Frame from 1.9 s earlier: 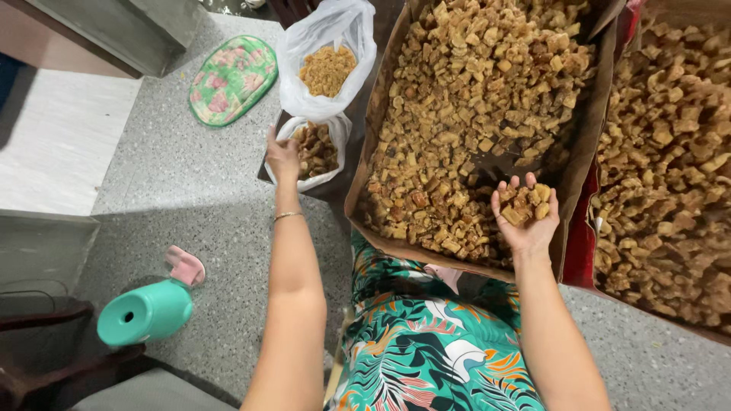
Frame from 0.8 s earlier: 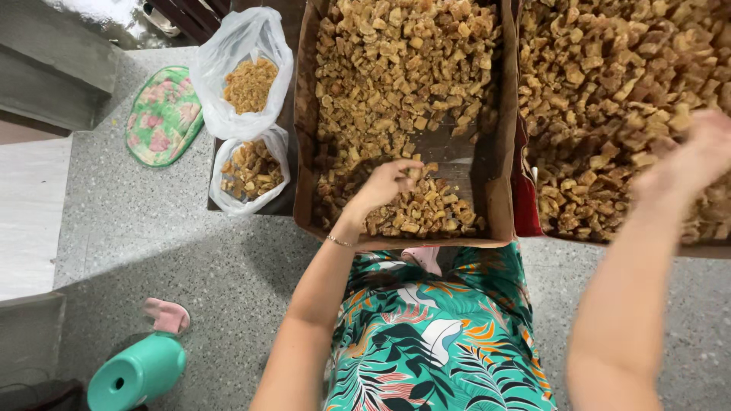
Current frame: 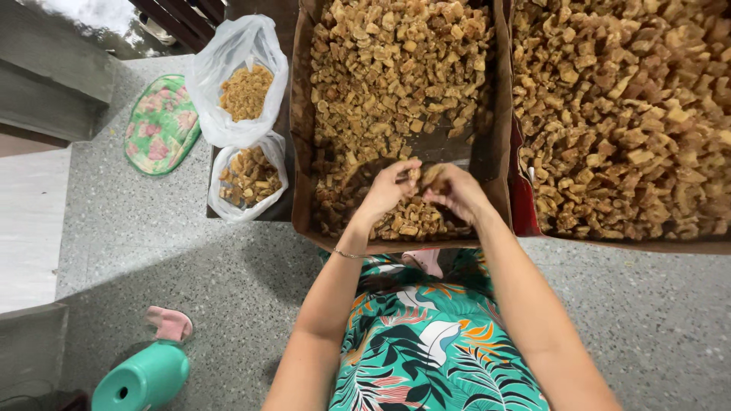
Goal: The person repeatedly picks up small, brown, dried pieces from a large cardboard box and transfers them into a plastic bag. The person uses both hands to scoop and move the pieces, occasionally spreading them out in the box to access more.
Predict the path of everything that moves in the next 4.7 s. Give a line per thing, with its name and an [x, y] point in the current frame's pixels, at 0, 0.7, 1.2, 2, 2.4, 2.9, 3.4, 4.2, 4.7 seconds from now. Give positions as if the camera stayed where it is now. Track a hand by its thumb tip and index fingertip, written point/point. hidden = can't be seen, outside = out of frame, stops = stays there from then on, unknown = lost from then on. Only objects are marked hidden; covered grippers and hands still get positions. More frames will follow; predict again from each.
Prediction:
handful of brown dried pieces: [432, 177] [459, 172] [470, 171] [466, 171] [465, 169] [464, 174] [464, 175] [469, 167] [471, 168]
left hand: [414, 183]/[421, 164] [344, 177]/[321, 149] [363, 175]/[367, 161] [409, 212]/[405, 184] [413, 187]/[421, 179] [447, 171]/[471, 153] [453, 161]/[462, 151] [425, 172]/[434, 154] [433, 194]/[441, 187]
right hand: [440, 178]/[432, 174] [469, 152]/[453, 152] [483, 150]/[470, 150] [481, 149]/[468, 148] [486, 148]/[466, 146] [493, 145]/[456, 136] [495, 145]/[450, 138] [488, 146]/[474, 138] [492, 149]/[478, 142]

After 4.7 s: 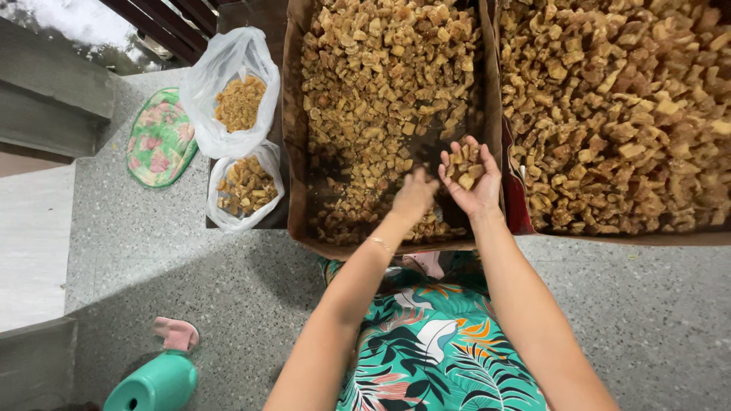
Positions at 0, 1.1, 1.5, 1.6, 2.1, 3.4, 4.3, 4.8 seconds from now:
pile of brown dried pieces: [386, 94] [386, 94] [386, 94] [386, 94] [386, 94] [386, 94] [386, 111] [387, 102]
handful of brown dried pieces: [465, 166] [456, 168] [456, 169] [457, 170] [490, 151] hidden hidden hidden
left hand: [429, 193]/[437, 186] [425, 165]/[443, 135] [436, 148]/[443, 131] [440, 146]/[449, 127] [400, 196]/[405, 183] [356, 106]/[368, 94] [372, 41]/[360, 47] [389, 143]/[381, 120]
right hand: [485, 146]/[471, 140] [478, 146]/[451, 139] [477, 147]/[447, 137] [476, 147]/[447, 139] [513, 132]/[501, 127] [459, 91]/[441, 90] [396, 49]/[408, 37] [404, 138]/[405, 110]

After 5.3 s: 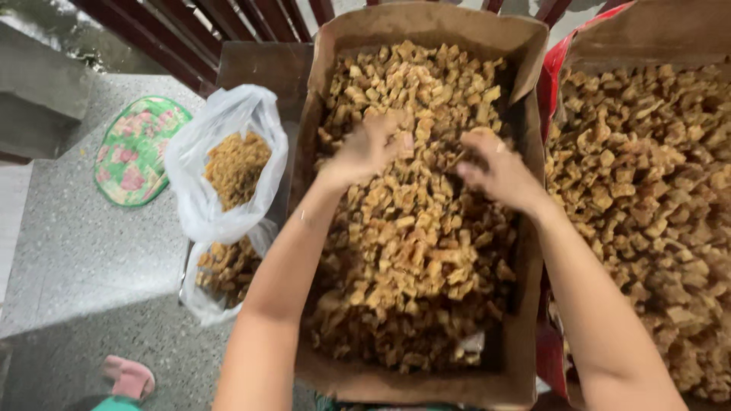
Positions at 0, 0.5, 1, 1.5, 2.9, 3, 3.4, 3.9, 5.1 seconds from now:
pile of brown dried pieces: [411, 205] [407, 194] [405, 241] [412, 239] [408, 269] [411, 275] [418, 262] [406, 283] [410, 271]
left hand: [412, 140]/[409, 117] [412, 84]/[400, 83] [419, 223]/[409, 192] [409, 366]/[418, 288] [412, 147]/[409, 123] [418, 135]/[412, 112] [440, 137]/[429, 117] [419, 189]/[416, 178] [372, 110]/[365, 91]
right hand: [457, 171]/[461, 142] [435, 122]/[450, 97] [416, 244]/[424, 200] [453, 333]/[426, 306] [457, 165]/[469, 134] [455, 154]/[470, 125] [438, 148]/[458, 120] [421, 200]/[431, 178] [396, 127]/[402, 94]

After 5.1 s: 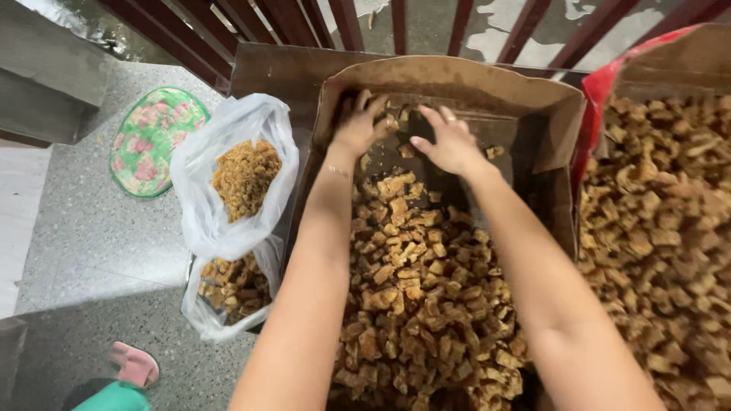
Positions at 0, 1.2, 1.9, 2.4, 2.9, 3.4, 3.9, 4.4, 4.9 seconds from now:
pile of brown dried pieces: [417, 291] [410, 293] [419, 297] [414, 317] [407, 303] [413, 297] [411, 299] [417, 305] [418, 287]
left hand: [390, 119]/[383, 97] [383, 321]/[388, 288] [354, 150]/[348, 142] [413, 268]/[409, 250] [402, 163]/[404, 149] [451, 195]/[448, 185] [443, 291]/[441, 267] [398, 409]/[400, 373] [412, 350]/[416, 312]
right hand: [414, 142]/[423, 107] [423, 364]/[409, 321] [464, 180]/[475, 154] [446, 274]/[455, 260] [453, 219]/[455, 193] [453, 189]/[454, 180] [433, 293]/[439, 260] outside/[433, 373] [419, 356]/[446, 313]

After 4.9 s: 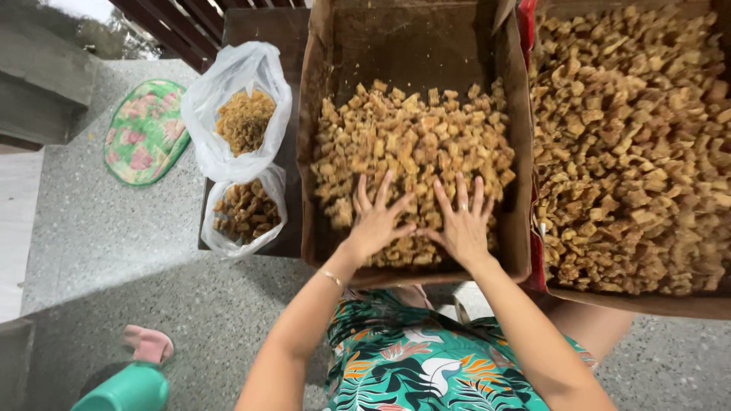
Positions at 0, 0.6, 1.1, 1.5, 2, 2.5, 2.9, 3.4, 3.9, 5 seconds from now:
pile of brown dried pieces: [411, 166] [415, 151] [417, 150] [417, 159] [425, 171] stops
few brown dried pieces: hidden hidden hidden hidden [454, 187] [453, 190] [453, 187] [450, 185] [466, 192] [471, 191]
left hand: [414, 230]/[413, 196] [406, 215]/[404, 203] [429, 257]/[417, 204] [432, 249]/[419, 211] [441, 184]/[440, 164] [447, 199]/[449, 175] [443, 196]/[446, 169] [448, 196]/[450, 174] [450, 189]/[447, 182] [449, 182]/[453, 174]
right hand: [420, 234]/[437, 183] [444, 215]/[441, 199] [449, 212]/[466, 183] [449, 225]/[457, 201] [469, 184]/[463, 182] [465, 190]/[461, 180] [471, 191]/[467, 178] [465, 188]/[458, 178] [482, 188]/[465, 185] [498, 168]/[474, 171]

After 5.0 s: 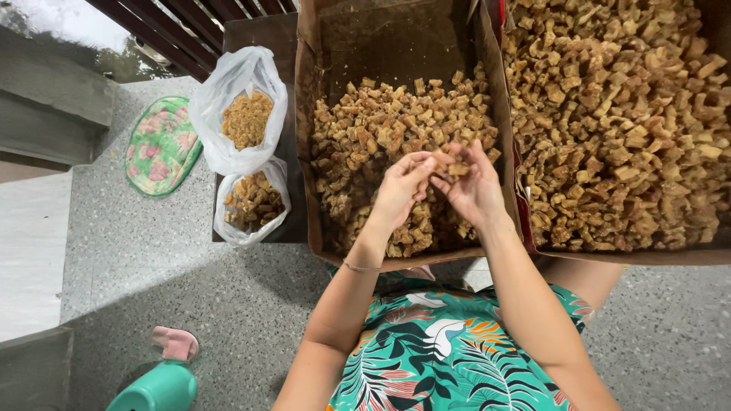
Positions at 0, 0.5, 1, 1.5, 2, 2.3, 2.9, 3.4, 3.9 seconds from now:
few brown dried pieces: [452, 169] [465, 176] [462, 171] [454, 171] [447, 171] [454, 175] [545, 154] hidden hidden
brown dried chunk: hidden hidden hidden hidden hidden hidden hidden [392, 172] [429, 164]
left hand: [431, 163]/[436, 156] [419, 163]/[429, 143] [429, 164]/[428, 145] [430, 175]/[432, 131] [424, 165]/[427, 152] [424, 164]/[428, 150] [373, 168]/[376, 157] [387, 179]/[390, 170] [409, 162]/[424, 156]
right hand: [475, 144]/[453, 149] [476, 144]/[462, 154] [446, 160]/[446, 151] [447, 161]/[435, 155] [442, 170]/[437, 158] [461, 155]/[448, 151] [566, 126]/[553, 132] [552, 129]/[559, 121] [444, 157]/[434, 149]

